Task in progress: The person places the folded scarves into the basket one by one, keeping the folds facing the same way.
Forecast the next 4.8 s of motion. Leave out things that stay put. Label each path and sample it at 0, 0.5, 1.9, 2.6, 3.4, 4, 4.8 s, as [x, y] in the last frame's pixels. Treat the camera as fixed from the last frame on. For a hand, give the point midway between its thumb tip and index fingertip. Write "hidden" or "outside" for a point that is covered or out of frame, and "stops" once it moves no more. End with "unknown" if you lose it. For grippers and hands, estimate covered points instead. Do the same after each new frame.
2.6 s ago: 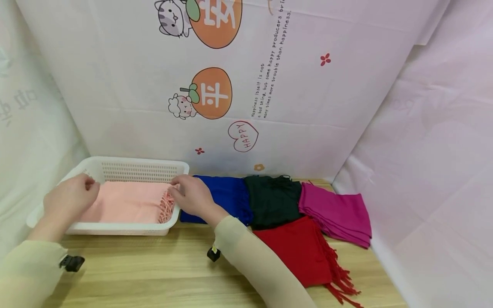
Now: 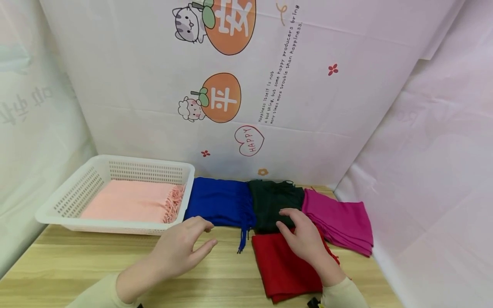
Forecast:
left hand: [220, 236] [235, 240] [265, 258] [264, 262] [274, 262] [277, 263] [268, 252]
right hand: [284, 218] [296, 220] [314, 231] [316, 246] [315, 243] [312, 241] [306, 239]

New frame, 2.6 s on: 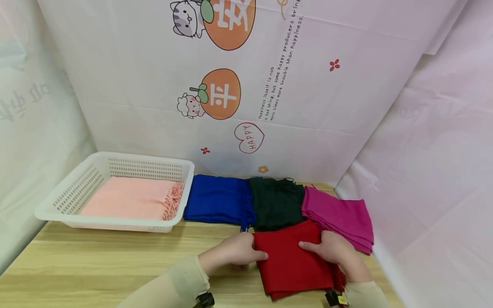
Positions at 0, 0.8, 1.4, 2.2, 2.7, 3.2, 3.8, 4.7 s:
folded red scarf: [295, 259] [296, 260] [296, 260] [290, 256] [288, 255] [284, 252] [277, 247] [260, 239]
left hand: [264, 260] [274, 260] [276, 261] [267, 250] [265, 248] [260, 243] [251, 234] [235, 224]
right hand: [316, 244] [315, 241] [312, 239] [306, 238] [304, 237] [303, 232] [297, 231] [286, 225]

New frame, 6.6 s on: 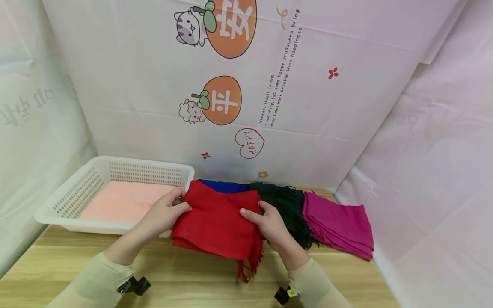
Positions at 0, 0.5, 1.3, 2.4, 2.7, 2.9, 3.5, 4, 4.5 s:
folded red scarf: [218, 222] [205, 216] [186, 209] [160, 200] [153, 198] [149, 196] [139, 195] [137, 197] [140, 202]
left hand: [195, 204] [182, 198] [161, 191] [132, 182] [123, 181] [120, 180] [107, 179] [108, 181] [114, 187]
right hand: [248, 209] [236, 203] [218, 197] [192, 191] [187, 188] [183, 187] [170, 185] [167, 186] [166, 191]

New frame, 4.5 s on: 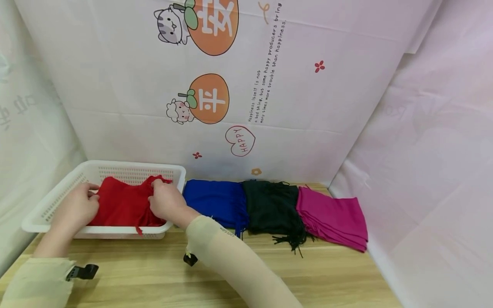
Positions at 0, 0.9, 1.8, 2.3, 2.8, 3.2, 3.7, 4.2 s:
left hand: [103, 191] [118, 194] [153, 194] [170, 196] [187, 197] [199, 200] [211, 203] [223, 208]
right hand: [156, 192] [168, 194] [207, 195] [228, 198] [253, 199] [270, 200] [290, 199] [305, 198]

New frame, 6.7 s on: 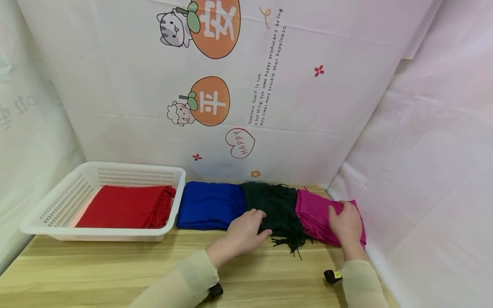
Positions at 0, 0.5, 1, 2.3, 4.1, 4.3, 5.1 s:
folded magenta scarf: [327, 218] [327, 218] [327, 218] [330, 218] [330, 225] [330, 227] [332, 234]
left hand: [274, 224] [279, 228] [285, 231] [285, 233] [283, 236] stops
right hand: [341, 204] [345, 206] [348, 210] [351, 228] [353, 233] unknown

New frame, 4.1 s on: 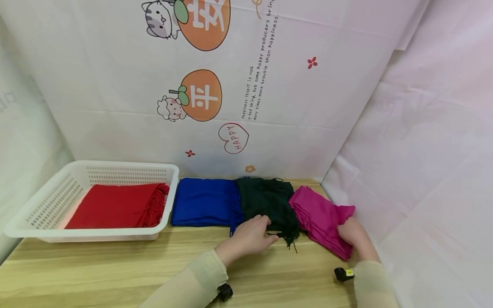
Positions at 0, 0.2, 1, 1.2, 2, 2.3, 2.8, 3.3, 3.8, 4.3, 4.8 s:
folded magenta scarf: [324, 220] [325, 221] [326, 228] [326, 229] [320, 230] [320, 230] [316, 229] [320, 229] [312, 232] [304, 233] [305, 240]
left hand: [279, 232] [279, 231] [280, 233] [279, 234] [279, 234] [279, 234] [278, 236] [278, 236] [283, 241] [283, 254] [283, 257]

